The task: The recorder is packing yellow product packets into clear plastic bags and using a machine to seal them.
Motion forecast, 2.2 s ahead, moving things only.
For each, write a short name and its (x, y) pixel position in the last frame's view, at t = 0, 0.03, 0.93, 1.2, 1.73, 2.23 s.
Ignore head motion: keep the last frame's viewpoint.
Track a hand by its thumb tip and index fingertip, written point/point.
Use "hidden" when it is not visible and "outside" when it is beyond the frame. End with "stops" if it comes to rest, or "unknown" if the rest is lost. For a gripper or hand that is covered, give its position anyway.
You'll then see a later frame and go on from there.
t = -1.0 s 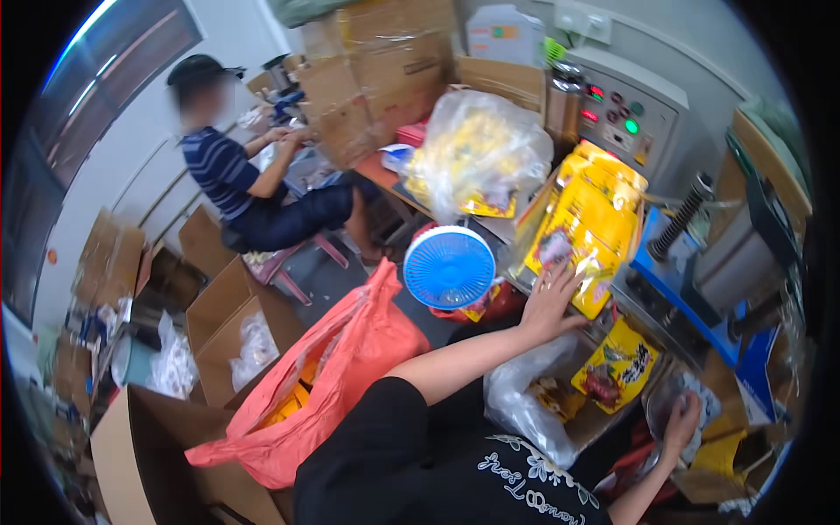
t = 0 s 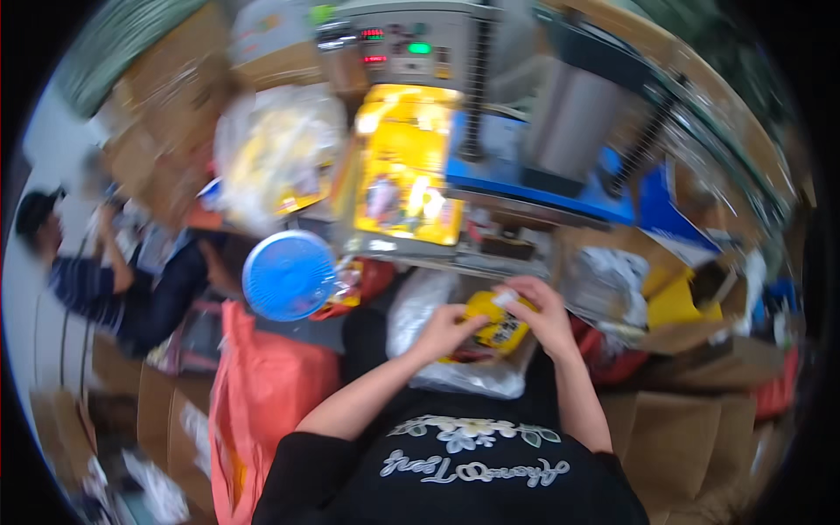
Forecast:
yellow printed pouch: (488, 325) (492, 322) (516, 290) (509, 283) (513, 286) hidden
yellow printed pouch: hidden hidden (423, 187) (423, 187) (429, 198) (516, 325)
left hand: (485, 319)/(481, 320) (489, 318)/(484, 319) (510, 269)/(512, 274) (505, 262)/(504, 266) (433, 256)/(434, 239) (505, 328)/(502, 323)
right hand: (508, 306)/(508, 285) (513, 304)/(513, 284) (595, 281)/(603, 266) (602, 275)/(613, 259) (619, 282)/(620, 278) (538, 307)/(539, 296)

